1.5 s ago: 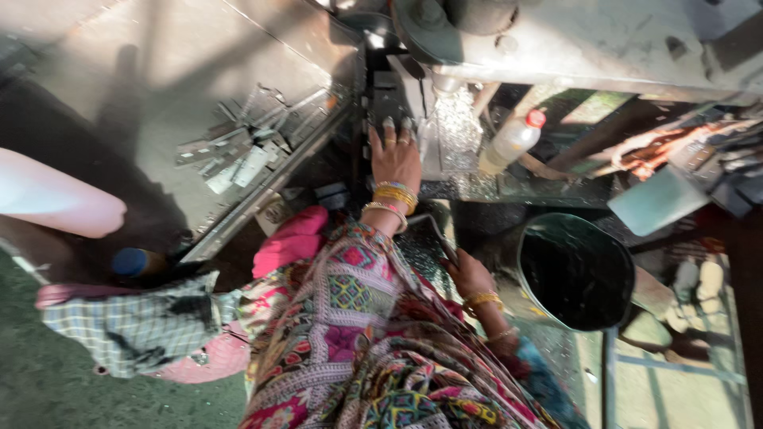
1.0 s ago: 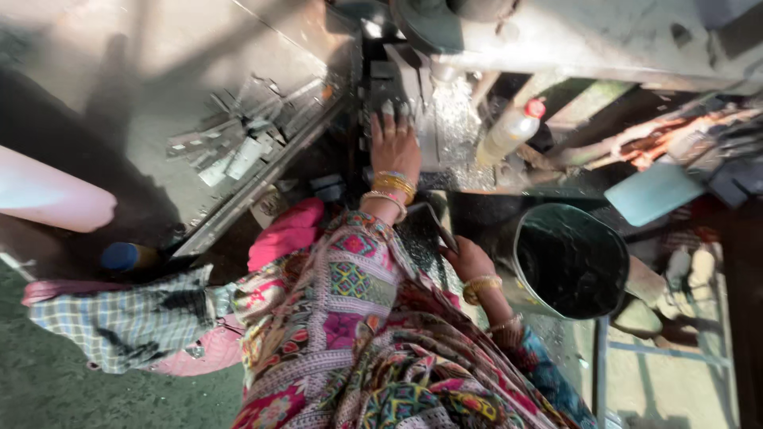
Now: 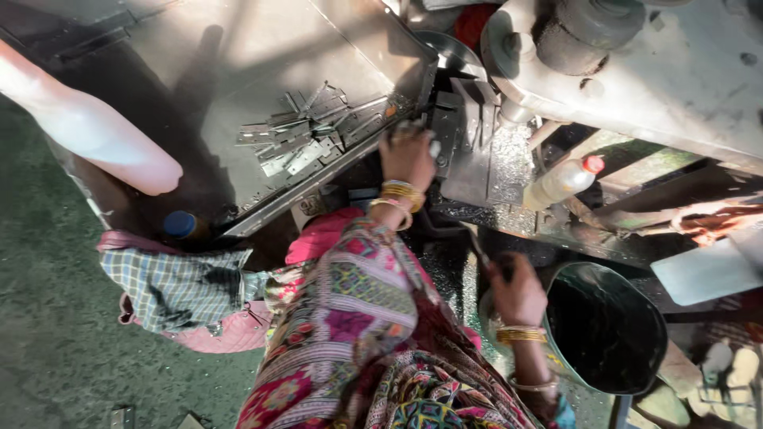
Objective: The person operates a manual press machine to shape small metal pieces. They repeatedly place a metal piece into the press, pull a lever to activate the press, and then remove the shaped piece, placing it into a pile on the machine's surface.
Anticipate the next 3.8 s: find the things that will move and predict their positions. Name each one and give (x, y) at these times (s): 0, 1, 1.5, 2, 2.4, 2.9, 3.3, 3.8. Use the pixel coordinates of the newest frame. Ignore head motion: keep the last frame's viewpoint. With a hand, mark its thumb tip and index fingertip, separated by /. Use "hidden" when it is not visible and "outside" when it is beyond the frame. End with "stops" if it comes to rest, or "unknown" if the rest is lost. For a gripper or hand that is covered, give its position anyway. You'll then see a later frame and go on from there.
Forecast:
bent metal press lever: (475, 244) (496, 230) (479, 236) (472, 249) (471, 250) (464, 258) (483, 243) (480, 245)
small metal hinge piece: hidden (447, 134) (444, 133) (453, 136) (453, 130) (454, 120) (450, 144) (455, 157)
left hand: (433, 145)/(430, 137) (465, 173)/(466, 161) (462, 169)/(458, 168) (462, 171)/(460, 158) (462, 167)/(461, 158) (465, 151)/(465, 139) (469, 194)/(463, 164) (470, 186)/(466, 179)
right hand: (491, 262)/(508, 258) (516, 222)/(528, 221) (488, 250)/(503, 249) (472, 276)/(481, 281) (472, 280)/(484, 288) (468, 278)/(477, 284) (499, 248)/(510, 245) (498, 241)/(513, 243)

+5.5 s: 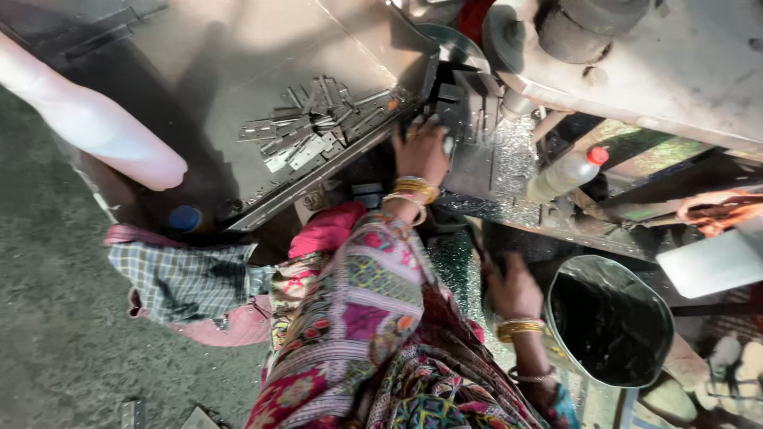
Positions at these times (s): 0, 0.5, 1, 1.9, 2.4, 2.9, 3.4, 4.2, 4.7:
bent metal press lever: (477, 241) (479, 231) (481, 231) (477, 248) (472, 244) (463, 259) (477, 231) (471, 252) (468, 254)
small metal hinge piece: hidden (285, 140) (442, 138) (444, 139) (444, 127) (446, 113) (443, 167) (445, 137) (448, 127)
left hand: (439, 141)/(441, 128) (287, 150)/(285, 130) (450, 161)/(453, 141) (457, 169)/(451, 163) (457, 160)/(452, 158) (460, 145)/(460, 122) (451, 198)/(453, 187) (462, 165)/(454, 162) (456, 159)/(457, 143)
right hand: (488, 263)/(505, 256) (500, 229)/(513, 232) (497, 230)/(512, 232) (475, 267)/(487, 270) (469, 271)/(481, 279) (465, 276)/(472, 278) (493, 229)/(507, 232) (473, 270)/(484, 270) (464, 277)/(477, 281)

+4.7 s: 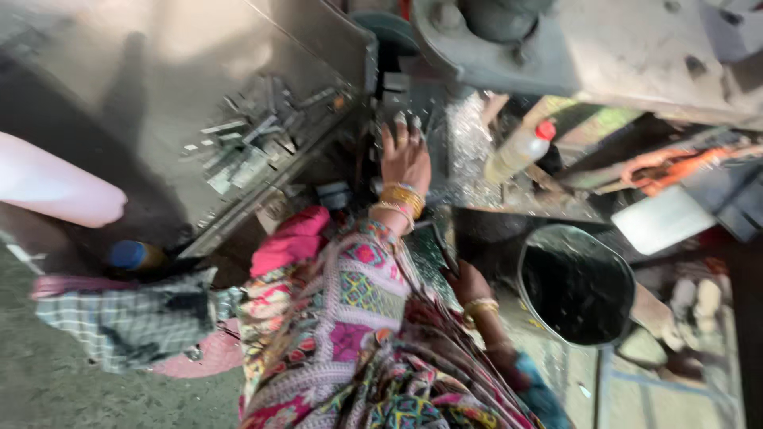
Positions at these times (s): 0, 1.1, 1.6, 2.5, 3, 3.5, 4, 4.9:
bent metal press lever: (442, 242) (444, 223) (459, 236) (442, 222) (446, 239) (446, 234) (448, 228) (449, 239)
small metal hinge piece: hidden (248, 143) (452, 166) (404, 134) (405, 129) (402, 107) (409, 148) (408, 133)
left hand: (418, 149)/(417, 132) (254, 160)/(242, 147) (452, 179)/(446, 157) (416, 172)/(417, 167) (415, 153)/(413, 143) (413, 141)/(413, 119) (429, 188)/(418, 170) (425, 158)/(416, 154)
right hand: (441, 266)/(454, 267) (461, 223)/(474, 220) (473, 214)/(480, 213) (456, 234)/(467, 222) (450, 260)/(461, 266) (447, 260)/(459, 263) (467, 225)/(483, 223) (449, 260)/(465, 262)

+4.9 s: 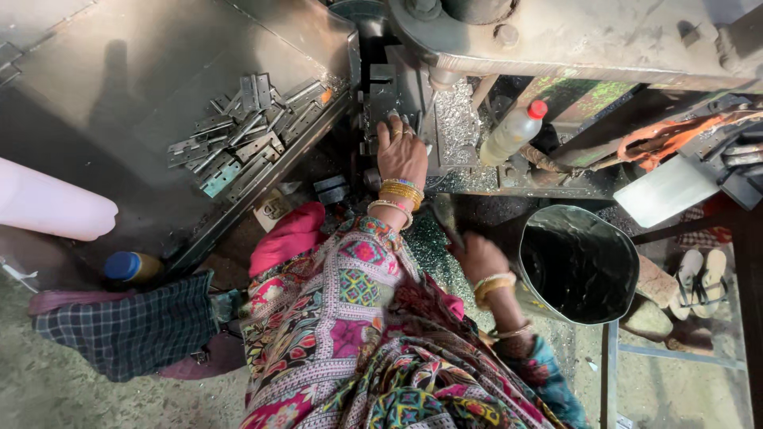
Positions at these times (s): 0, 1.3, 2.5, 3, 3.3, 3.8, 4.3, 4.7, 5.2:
bent metal press lever: (447, 224) (438, 224) (436, 205) (443, 206) (440, 210) (434, 233) (441, 233) (435, 236) (441, 226)
small metal hinge piece: (399, 118) (394, 88) hidden hidden hidden hidden hidden hidden hidden
small metal hinge piece: hidden hidden (213, 162) (311, 139) (403, 132) (393, 113) (396, 111) (391, 109) (400, 94)
left hand: (418, 143)/(409, 139) (412, 124)/(407, 110) (240, 196)/(227, 174) (297, 152)/(296, 140) (418, 165)/(417, 143) (417, 143)/(403, 126) (416, 136)/(405, 119) (408, 139)/(405, 125) (412, 123)/(412, 102)
right hand: (447, 245)/(465, 246) (450, 247)/(457, 245) (455, 201)/(470, 204) (456, 203)/(467, 202) (451, 208)/(463, 204) (435, 252)/(446, 256) (441, 251)/(457, 253) stops

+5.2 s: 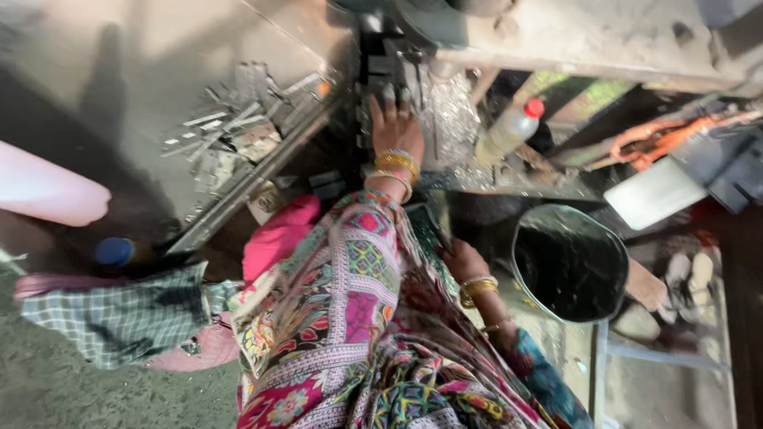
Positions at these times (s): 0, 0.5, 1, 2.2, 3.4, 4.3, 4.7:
bent metal press lever: (435, 225) (439, 208) (434, 197) (433, 225) (433, 205) (430, 225) (431, 228)
small metal hinge piece: (395, 92) (390, 117) (395, 123) (382, 89) hidden hidden hidden
small metal hinge piece: hidden hidden hidden hidden (229, 131) (387, 106) (388, 96)
left hand: (407, 121)/(406, 101) (418, 163)/(403, 136) (412, 154)/(411, 140) (399, 131)/(399, 112) (247, 143)/(233, 126) (408, 138)/(406, 126) (409, 127)/(402, 114)
right hand: (435, 250)/(447, 251) (458, 202)/(471, 194) (448, 194)/(464, 192) (436, 246)/(450, 247) (451, 202)/(469, 200) (434, 250)/(447, 249) (438, 245)/(446, 249)

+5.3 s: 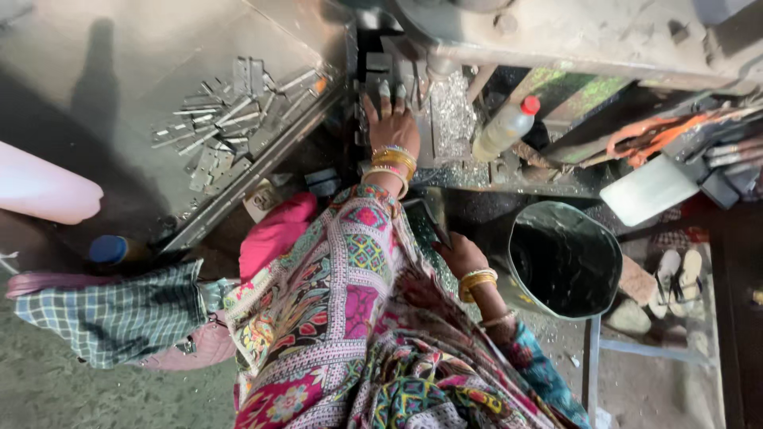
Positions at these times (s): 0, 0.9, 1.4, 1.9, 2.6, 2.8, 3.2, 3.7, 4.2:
small metal hinge piece: (391, 87) (409, 108) (391, 122) (393, 116) (391, 89) (346, 111) hidden hidden hidden
small metal hinge piece: hidden hidden hidden hidden hidden hidden (222, 165) (289, 128) (392, 125)
left hand: (409, 125)/(409, 109) (429, 144)/(427, 138) (416, 159)/(401, 144) (409, 144)/(414, 124) (414, 123)/(411, 97) (374, 144)/(366, 116) (213, 182)/(185, 181) (288, 141)/(287, 127) (415, 159)/(403, 142)
right hand: (434, 245)/(448, 245) (447, 229)/(467, 226) (441, 234)/(461, 225) (444, 254)/(455, 250) (435, 252)/(447, 251) (450, 249)/(465, 240) (454, 211)/(469, 210) (452, 210)/(464, 209) (447, 222)/(460, 210)

